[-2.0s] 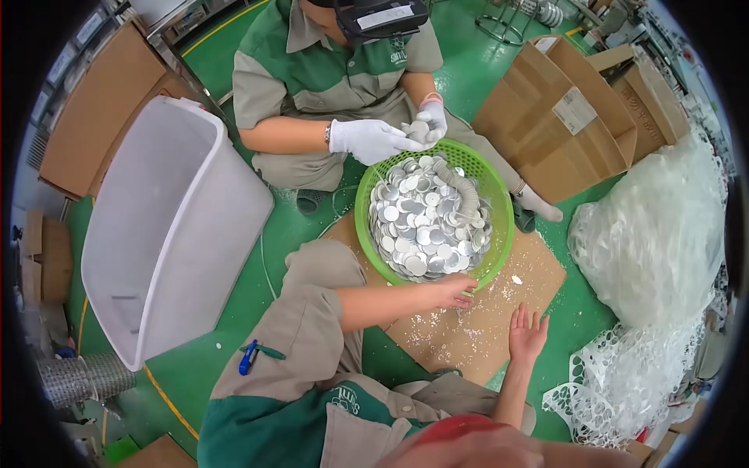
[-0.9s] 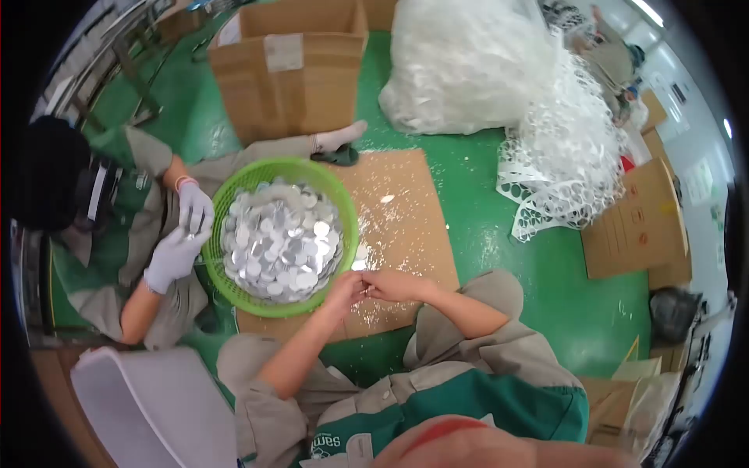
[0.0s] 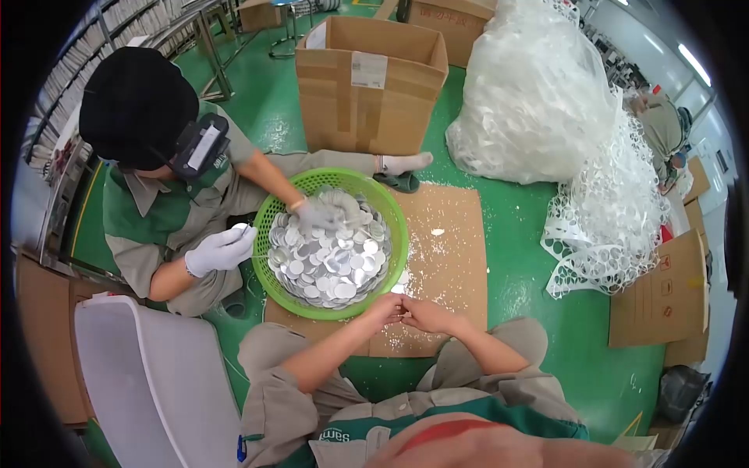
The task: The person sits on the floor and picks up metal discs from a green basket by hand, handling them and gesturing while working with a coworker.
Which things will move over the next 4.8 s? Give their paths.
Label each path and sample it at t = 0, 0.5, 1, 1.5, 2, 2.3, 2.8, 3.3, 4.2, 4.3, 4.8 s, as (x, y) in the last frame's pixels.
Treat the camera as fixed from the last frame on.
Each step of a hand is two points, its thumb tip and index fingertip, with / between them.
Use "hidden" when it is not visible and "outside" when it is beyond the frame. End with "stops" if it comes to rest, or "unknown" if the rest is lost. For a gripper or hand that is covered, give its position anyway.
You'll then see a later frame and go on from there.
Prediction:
left hand: (403, 302)/(409, 301) (406, 299)/(408, 297) (403, 289)/(403, 285) (401, 288)/(402, 288) (404, 286)/(406, 290) (407, 288)/(408, 292) (407, 292)/(405, 295) (406, 291)/(406, 292) (405, 297)/(404, 301) stops
right hand: (404, 319)/(402, 301) (410, 320)/(401, 299) (487, 230)/(477, 226) (537, 230)/(526, 222) (650, 176)/(639, 171) (623, 197)/(616, 199) (598, 206)/(585, 202) (426, 297)/(420, 282) (414, 329)/(404, 311) stops

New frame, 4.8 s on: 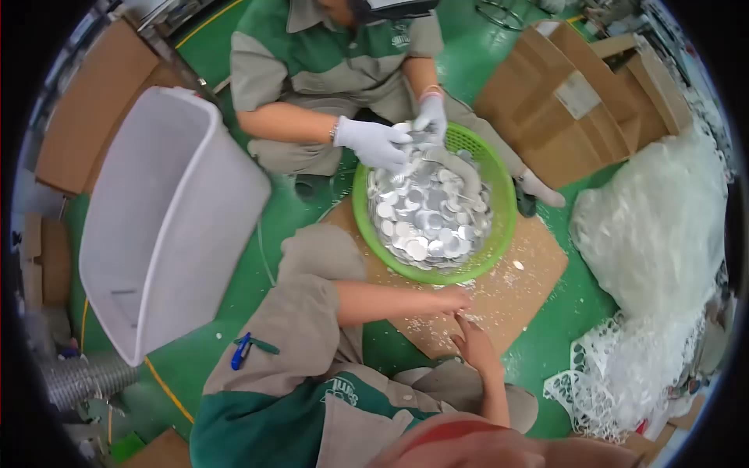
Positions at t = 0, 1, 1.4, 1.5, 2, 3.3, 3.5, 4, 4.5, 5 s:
left hand: (471, 305)/(467, 306) (471, 307)/(468, 308) (473, 306)/(470, 307) (469, 308)/(466, 309) (467, 303)/(464, 304) (466, 285)/(466, 283) (467, 286)/(465, 284) (465, 317)/(466, 315) (468, 311)/(463, 316) (471, 315)/(466, 320)

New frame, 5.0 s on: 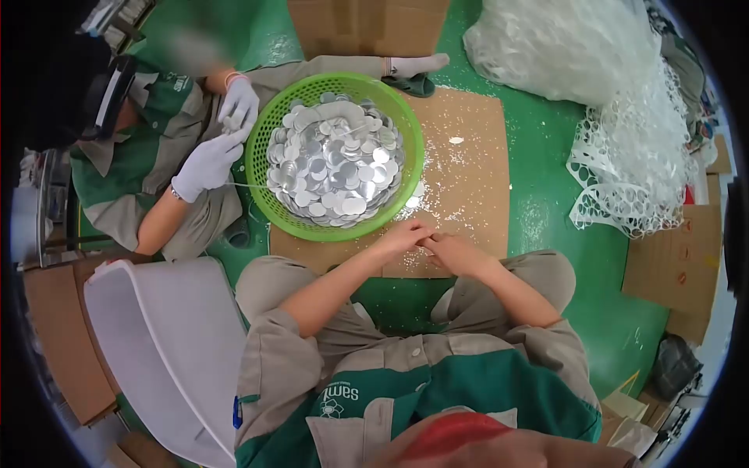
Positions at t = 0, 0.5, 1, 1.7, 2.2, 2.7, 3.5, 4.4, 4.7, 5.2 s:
round silver metal disc: hidden hidden hidden hidden (342, 175) (395, 183) (401, 196) (351, 181) (356, 173) (351, 178)
left hand: (429, 228)/(431, 234) (424, 222)/(423, 225) (426, 221)/(426, 223) (349, 201)/(335, 196) (352, 178)/(347, 173) (389, 179)/(394, 167) (403, 183)/(406, 185) (347, 170)/(347, 163) (356, 176)/(354, 156) (349, 172)/(350, 162)
right hand: (433, 260)/(426, 243) (431, 262)/(419, 242) (431, 261)/(418, 240) (431, 261)/(421, 243) (427, 249)/(418, 231) (414, 184)/(411, 173) (407, 204)/(405, 191) (415, 255)/(403, 238) (423, 259)/(412, 242) (422, 260)/(409, 243)

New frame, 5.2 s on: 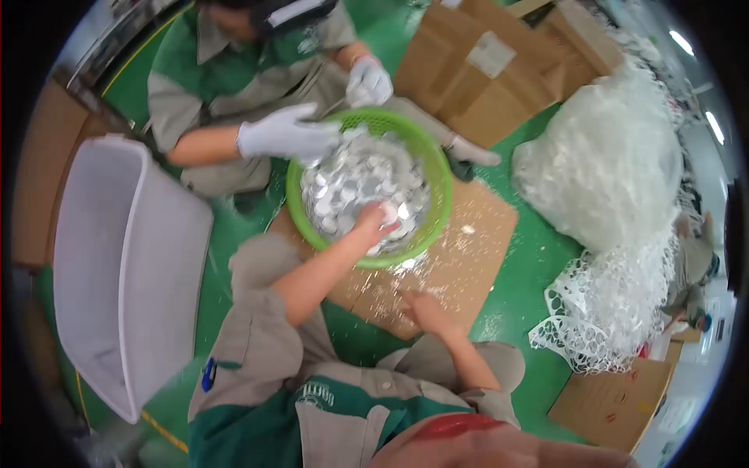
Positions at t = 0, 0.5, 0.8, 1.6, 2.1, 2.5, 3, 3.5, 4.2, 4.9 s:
round silver metal disc: (387, 214) (361, 219) (361, 219) hidden hidden hidden hidden hidden hidden hidden
round silver metal disc: hidden hidden hidden hidden hidden hidden (370, 200) (418, 211) (427, 211) (424, 213)
round silver metal disc: hidden hidden hidden hidden hidden hidden hidden (423, 229) (442, 230) (452, 225)
left hand: (387, 209)/(391, 202) (404, 233)/(400, 228) (407, 234)/(406, 231) (412, 254)/(410, 251) (366, 239)/(363, 228) (353, 227)/(351, 223) (376, 205)/(368, 196) (417, 217)/(420, 215) (427, 210)/(426, 214) (423, 208)/(427, 215)
right hand: (407, 310)/(403, 292) (406, 309)/(402, 291) (405, 309)/(400, 290) (407, 311)/(402, 294) (412, 311)/(411, 298) (415, 316)/(409, 299) (420, 295)/(420, 289) (431, 240)/(430, 236) (449, 235)/(445, 237) (456, 237)/(458, 234)

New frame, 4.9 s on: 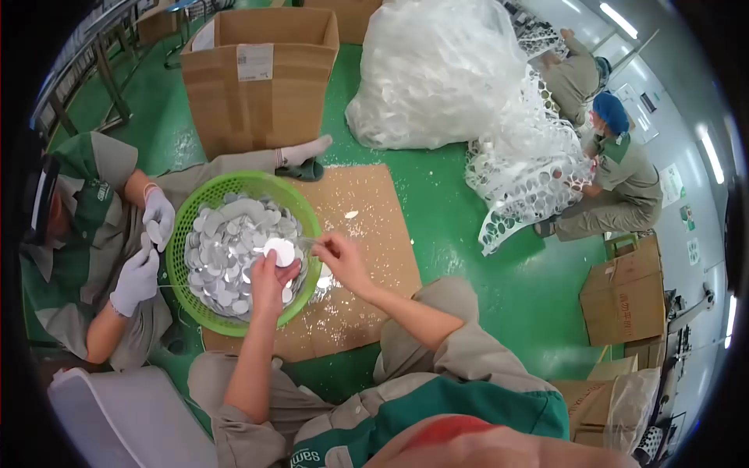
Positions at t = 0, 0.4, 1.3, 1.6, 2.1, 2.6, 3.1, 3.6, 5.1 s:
round silver metal disc: (279, 252) (282, 259) (275, 283) (299, 298) (304, 287) stops
round silver metal disc: (307, 242) (293, 259) hidden hidden hidden hidden hidden hidden hidden
left hand: (273, 250)/(284, 251) (288, 264)/(295, 259) (268, 281)/(274, 292) (291, 276)/(296, 282) (299, 275)/(301, 275) (297, 272)/(304, 277) (302, 274)/(305, 275) stops
right hand: (318, 249)/(318, 245) (314, 275)/(299, 263) (329, 320)/(315, 309) (331, 325)/(316, 314) (331, 329)/(316, 318) stops

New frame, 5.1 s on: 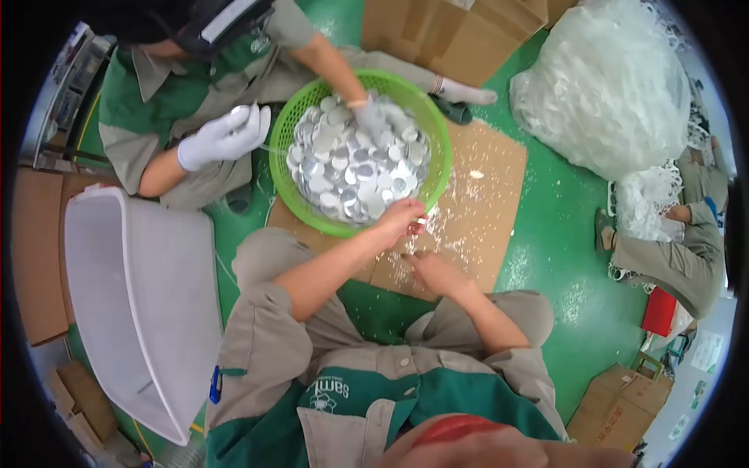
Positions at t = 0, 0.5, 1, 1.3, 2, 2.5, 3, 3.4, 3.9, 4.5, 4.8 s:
round silver metal disc: (419, 220) (423, 228) (423, 227) (425, 230) (424, 231) (425, 234) (426, 235) (427, 237) hidden hidden hidden
left hand: (422, 209)/(421, 208) (430, 216)/(430, 217) (429, 215)/(429, 220) (430, 220)/(428, 224) (431, 225)/(429, 227) (432, 226)/(430, 228) (431, 232)/(430, 238) (434, 229)/(433, 233) (432, 236)/(430, 234) (433, 237)/(431, 230) (435, 245)/(431, 235)
right hand: (416, 275)/(405, 257) (437, 255)/(431, 236) (684, 206)/(685, 189) (628, 203)/(628, 179) (450, 254)/(447, 230) (449, 256)/(445, 233) (448, 257)/(442, 234) (450, 257)/(445, 234) (451, 263)/(446, 240) stops

